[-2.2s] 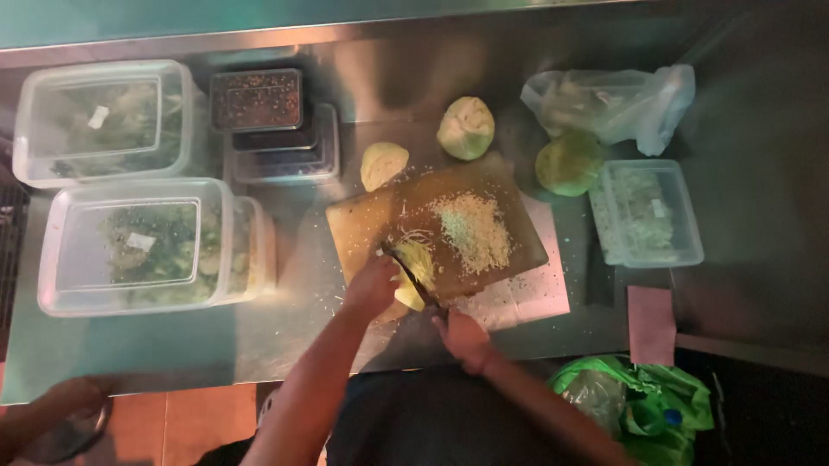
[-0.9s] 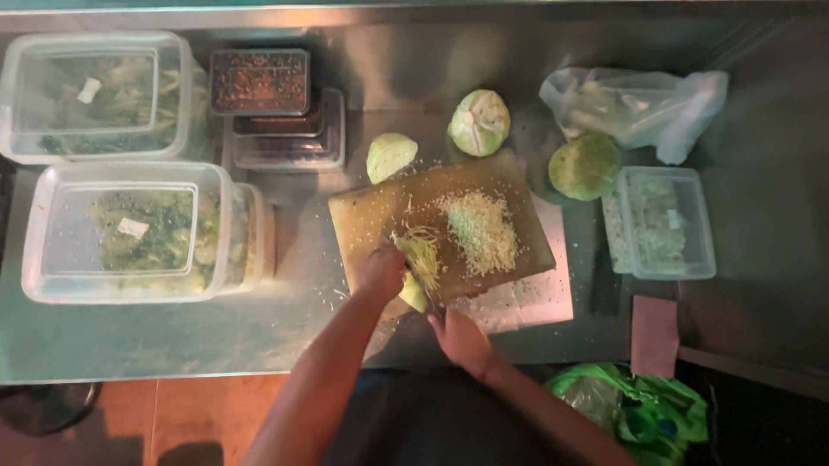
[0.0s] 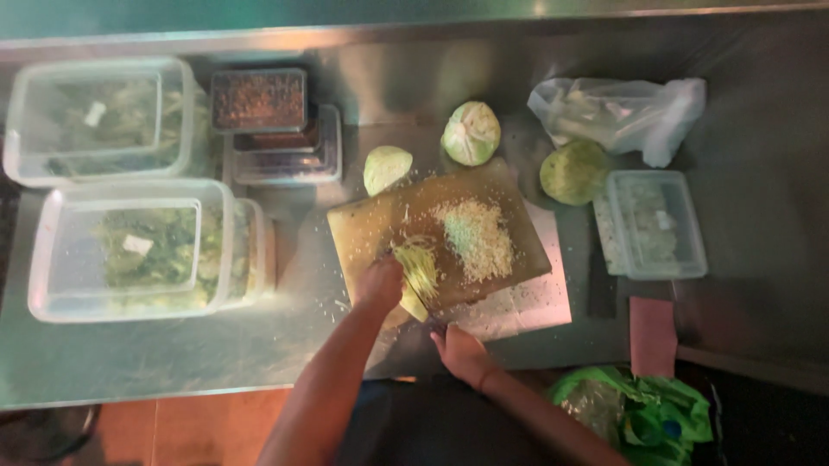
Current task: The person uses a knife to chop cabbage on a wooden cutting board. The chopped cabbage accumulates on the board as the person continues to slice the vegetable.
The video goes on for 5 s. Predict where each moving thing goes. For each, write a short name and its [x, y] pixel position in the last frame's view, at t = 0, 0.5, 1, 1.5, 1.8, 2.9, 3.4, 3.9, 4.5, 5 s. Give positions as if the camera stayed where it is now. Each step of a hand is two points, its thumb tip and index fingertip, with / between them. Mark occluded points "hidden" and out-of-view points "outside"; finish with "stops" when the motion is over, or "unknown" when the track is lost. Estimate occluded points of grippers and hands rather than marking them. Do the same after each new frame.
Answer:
right hand: [434, 339]/[447, 340] [442, 327]/[459, 328] [436, 334]/[455, 335] [431, 324]/[443, 328] [430, 320]/[440, 324] [438, 340]/[449, 343] [438, 337]/[447, 338] [435, 335]/[444, 339] [428, 323]/[436, 327] [427, 324]/[438, 324]

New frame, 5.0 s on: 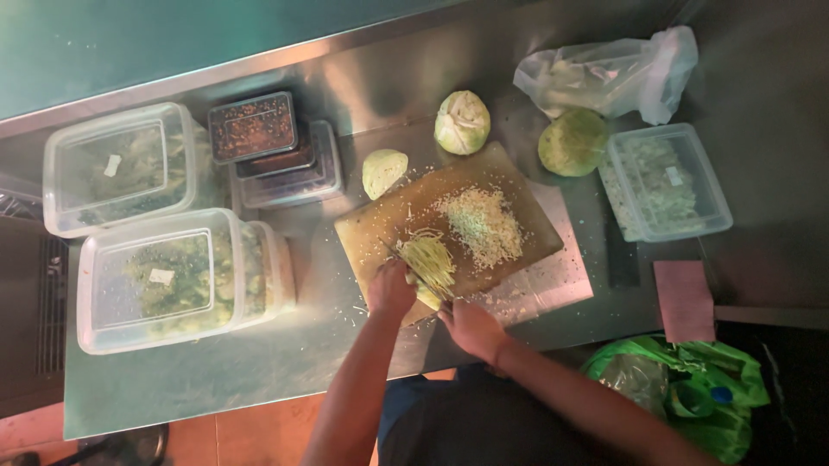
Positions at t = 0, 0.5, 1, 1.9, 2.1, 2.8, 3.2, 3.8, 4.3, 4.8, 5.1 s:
kitchen knife: [420, 274] [423, 279] [432, 286] [431, 282] [423, 280] [414, 276] [427, 286] [430, 289] [431, 290] [420, 284] [435, 293]
right hand: [439, 312]/[452, 311] [446, 317]/[460, 318] [453, 320]/[468, 321] [454, 320]/[470, 319] [447, 317]/[461, 318] [436, 312]/[448, 311] [450, 323]/[464, 323] [453, 326]/[469, 325] [454, 332]/[468, 330] [442, 319]/[451, 323] [461, 333]/[473, 330]

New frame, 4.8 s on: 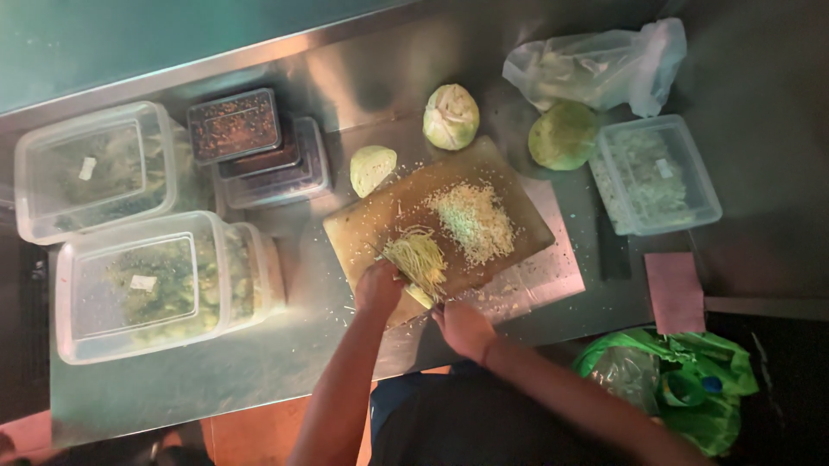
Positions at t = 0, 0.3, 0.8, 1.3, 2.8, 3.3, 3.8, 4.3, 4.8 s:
kitchen knife: [412, 282] [427, 291] [415, 279] [429, 296] [417, 284] [422, 290] [424, 291] [427, 295] [430, 299]
right hand: [435, 317]/[445, 320] [454, 330]/[467, 327] [439, 316]/[452, 315] [457, 333]/[471, 334] [444, 320]/[457, 321] [446, 324]/[461, 323] [450, 323]/[466, 322] [452, 332]/[466, 333] [455, 332]/[472, 328]

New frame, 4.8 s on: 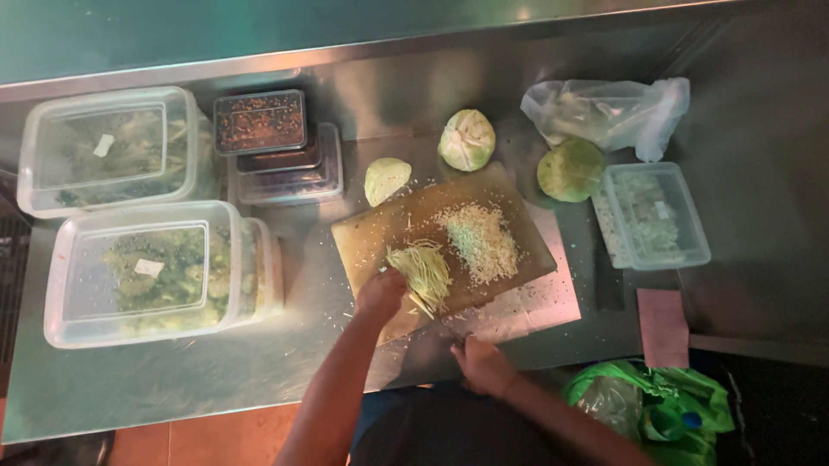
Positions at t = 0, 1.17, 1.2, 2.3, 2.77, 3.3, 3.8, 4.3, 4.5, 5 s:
kitchen knife: [427, 312] [427, 313] [427, 313] [414, 290] [421, 301] [415, 298] [425, 305] [425, 303] [423, 299] [418, 298]
right hand: [450, 346]/[465, 344] [452, 353]/[466, 354] [453, 353]/[467, 354] [436, 333]/[450, 339] [443, 341]/[452, 339] [436, 340]/[448, 350] [453, 352]/[464, 355] [454, 349]/[469, 349] [446, 342]/[463, 346] [439, 337]/[454, 343]

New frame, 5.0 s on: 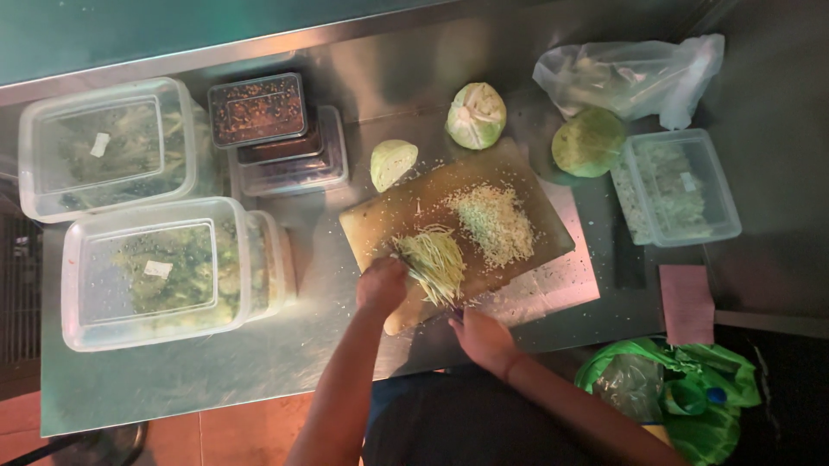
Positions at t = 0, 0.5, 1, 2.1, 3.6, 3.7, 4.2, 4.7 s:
kitchen knife: [427, 283] [427, 285] [435, 287] [544, 285] [531, 294] [522, 288] [488, 266] [493, 268]
left hand: [402, 274]/[405, 275] [397, 274]/[396, 271] [404, 273]/[402, 271] [460, 283]/[449, 241] [455, 293]/[439, 242] [463, 289]/[447, 237] [474, 270]/[461, 245] [471, 258]/[481, 240]
right hand: [451, 322]/[467, 327] [452, 325]/[466, 326] [466, 333]/[481, 333] [560, 353]/[576, 367] [547, 340]/[566, 346] [542, 338]/[556, 344] [504, 304]/[516, 310] [509, 302]/[521, 305]

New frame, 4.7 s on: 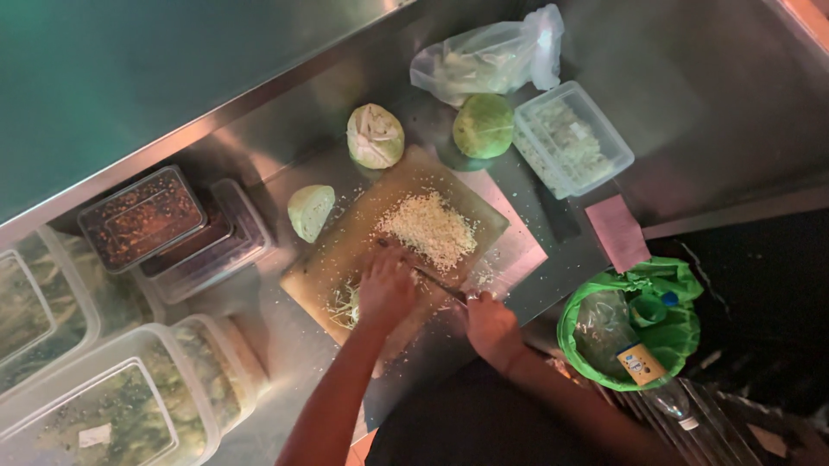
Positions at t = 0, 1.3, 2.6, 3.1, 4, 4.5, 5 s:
kitchen knife: [434, 280] [434, 292] [431, 287] [425, 291] [437, 278] [432, 292] [424, 295]
left hand: [410, 279]/[413, 258] [409, 285]/[402, 272] [407, 283]/[403, 280] [411, 284]/[403, 279] [414, 289]/[398, 274] [408, 286]/[407, 283] [414, 287]/[408, 286]
right hand: [459, 306]/[471, 303] [460, 313]/[467, 312] [452, 311]/[460, 312] [447, 315]/[451, 314] [455, 306]/[470, 304] [452, 317]/[461, 315] [445, 319]/[454, 321]

